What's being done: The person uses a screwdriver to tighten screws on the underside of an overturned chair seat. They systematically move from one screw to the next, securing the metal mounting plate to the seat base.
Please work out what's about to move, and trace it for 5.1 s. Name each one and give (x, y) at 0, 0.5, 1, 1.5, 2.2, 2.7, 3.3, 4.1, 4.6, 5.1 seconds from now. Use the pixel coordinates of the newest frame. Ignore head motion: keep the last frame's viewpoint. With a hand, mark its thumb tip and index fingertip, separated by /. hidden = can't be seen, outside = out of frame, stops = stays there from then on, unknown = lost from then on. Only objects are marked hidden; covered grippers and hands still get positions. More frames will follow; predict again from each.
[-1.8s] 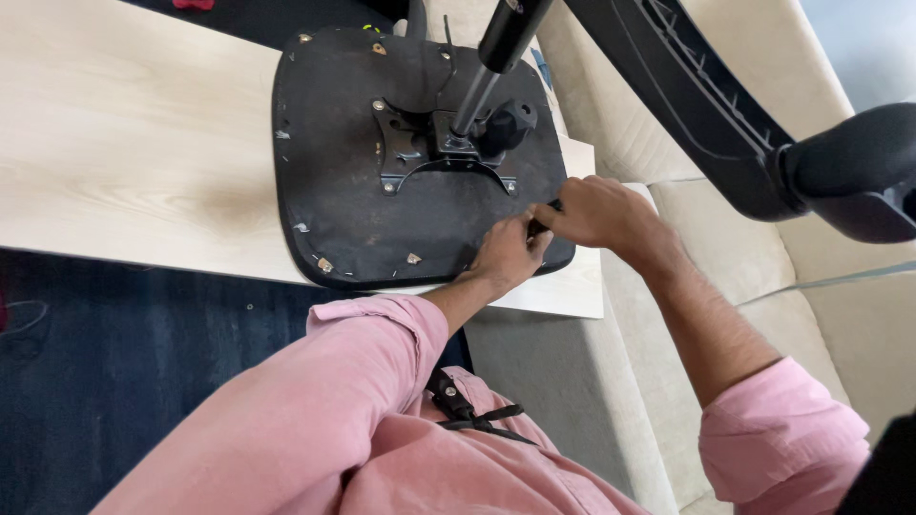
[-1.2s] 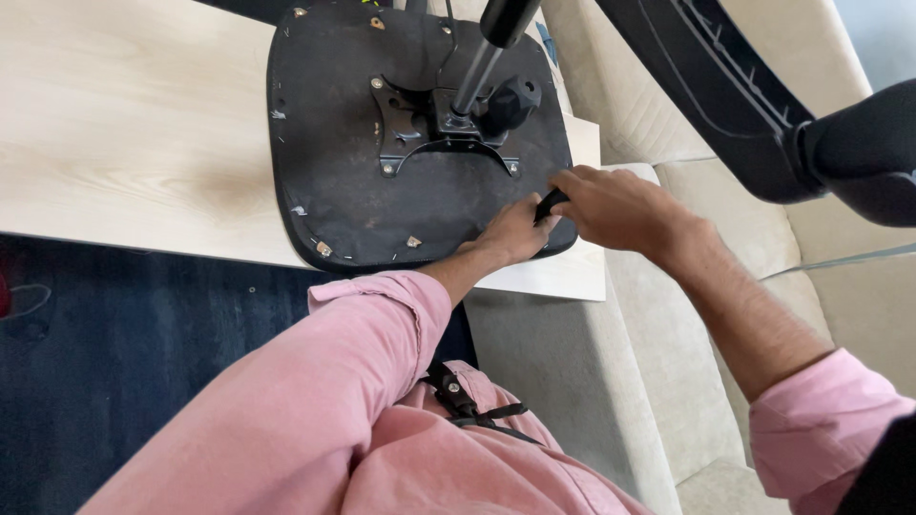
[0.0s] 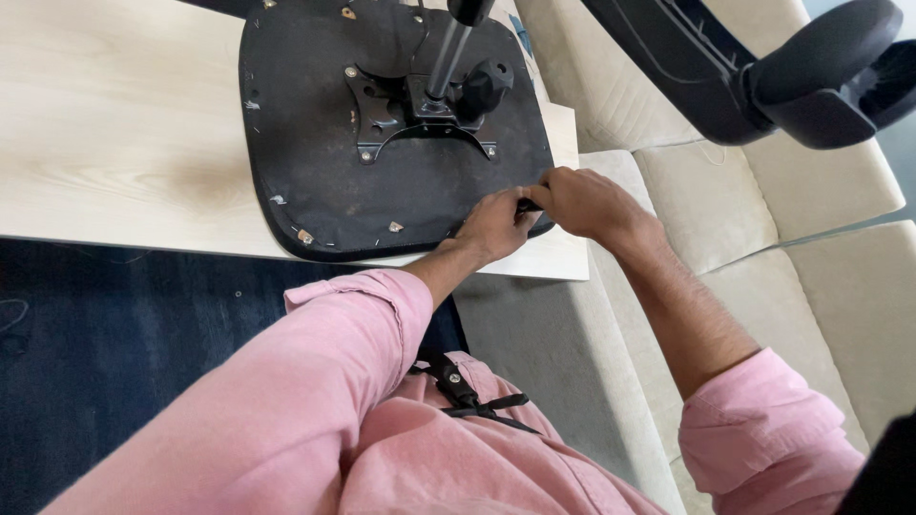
black-handled screwdriver: (528, 205) (530, 180) (520, 176) (533, 185) (541, 177) (538, 184) (537, 175) (541, 175) (543, 179) (546, 190)
left hand: (536, 213)/(529, 209) (530, 210)/(515, 192) (533, 210)/(518, 183) (537, 216)/(521, 190) (547, 205)/(536, 179) (540, 215)/(523, 183) (538, 204)/(536, 178) (541, 198)/(537, 173) (536, 202)/(546, 183) (550, 217)/(553, 173)
right hand: (535, 192)/(556, 213) (518, 177)/(537, 134) (528, 175)/(535, 142) (536, 177)/(551, 155) (539, 177)/(539, 147) (545, 180)/(562, 169) (540, 177)/(525, 142) (537, 165)/(558, 162) (530, 176)/(531, 149) (543, 178)/(551, 171)

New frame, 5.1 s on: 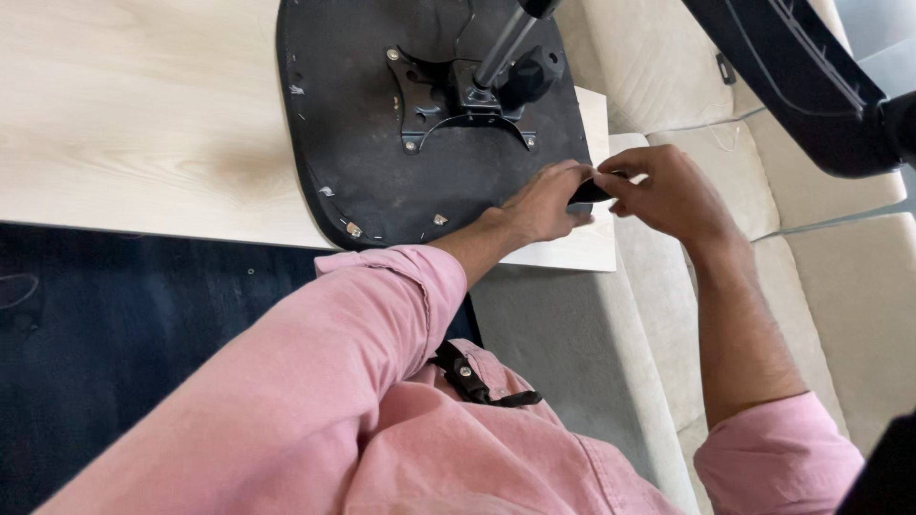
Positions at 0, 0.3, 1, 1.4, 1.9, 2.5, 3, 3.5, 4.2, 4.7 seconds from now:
left hand: (592, 216)/(598, 172) (585, 208)/(592, 175) (578, 197)/(576, 176) (584, 197)/(573, 176) (591, 199)/(582, 183) (578, 196)/(583, 180) (588, 209)/(573, 196) stops
right hand: (596, 179)/(600, 170) (598, 190)/(592, 156) (609, 177)/(618, 159) (609, 166)/(618, 153) (622, 174)/(629, 159) (606, 184)/(609, 164) (601, 160)/(609, 185) (600, 198)/(606, 175) (591, 169)/(607, 199) (602, 179)/(620, 213)

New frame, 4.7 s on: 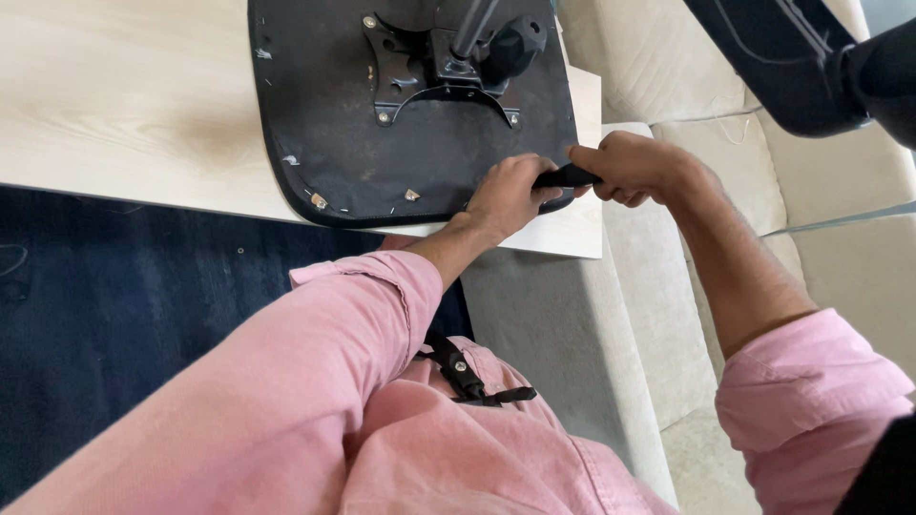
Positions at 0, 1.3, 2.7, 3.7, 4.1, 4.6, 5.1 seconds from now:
right hand: (580, 162)/(598, 199) (558, 173)/(563, 152) (564, 180)/(591, 191) (580, 163)/(599, 175) (584, 165)/(587, 166) (561, 168)/(589, 167) (573, 172)/(583, 168)

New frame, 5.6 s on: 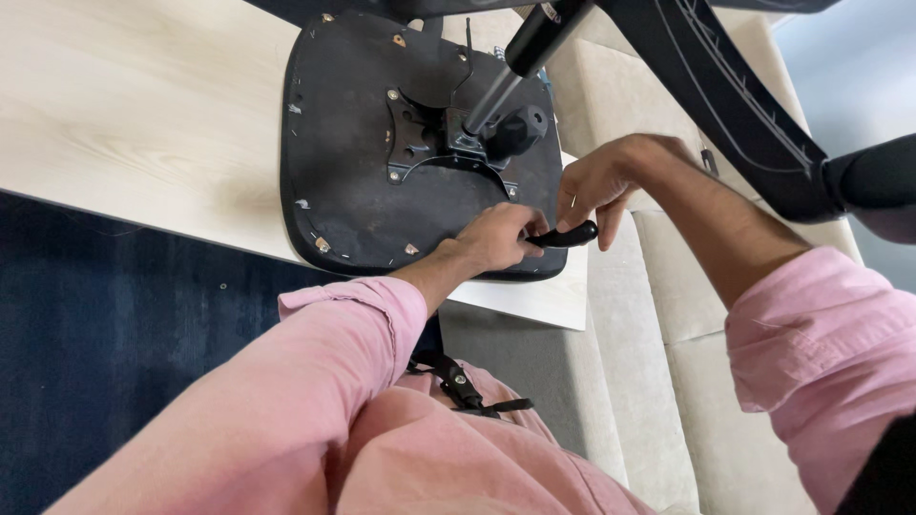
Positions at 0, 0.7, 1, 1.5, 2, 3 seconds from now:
black-handled screwdriver: (564, 236) (544, 229) (551, 234) (567, 228) (566, 220) (562, 229)
left hand: (540, 253)/(543, 233) (539, 248)/(527, 227) (547, 252)/(550, 229) (560, 248)/(555, 222) (556, 236)/(558, 212) (565, 255)/(560, 214)
right hand: (566, 230)/(572, 232) (564, 221)/(577, 213) (570, 243)/(551, 215) (580, 238)/(569, 205) (600, 232)/(573, 206) (578, 221)/(597, 220)

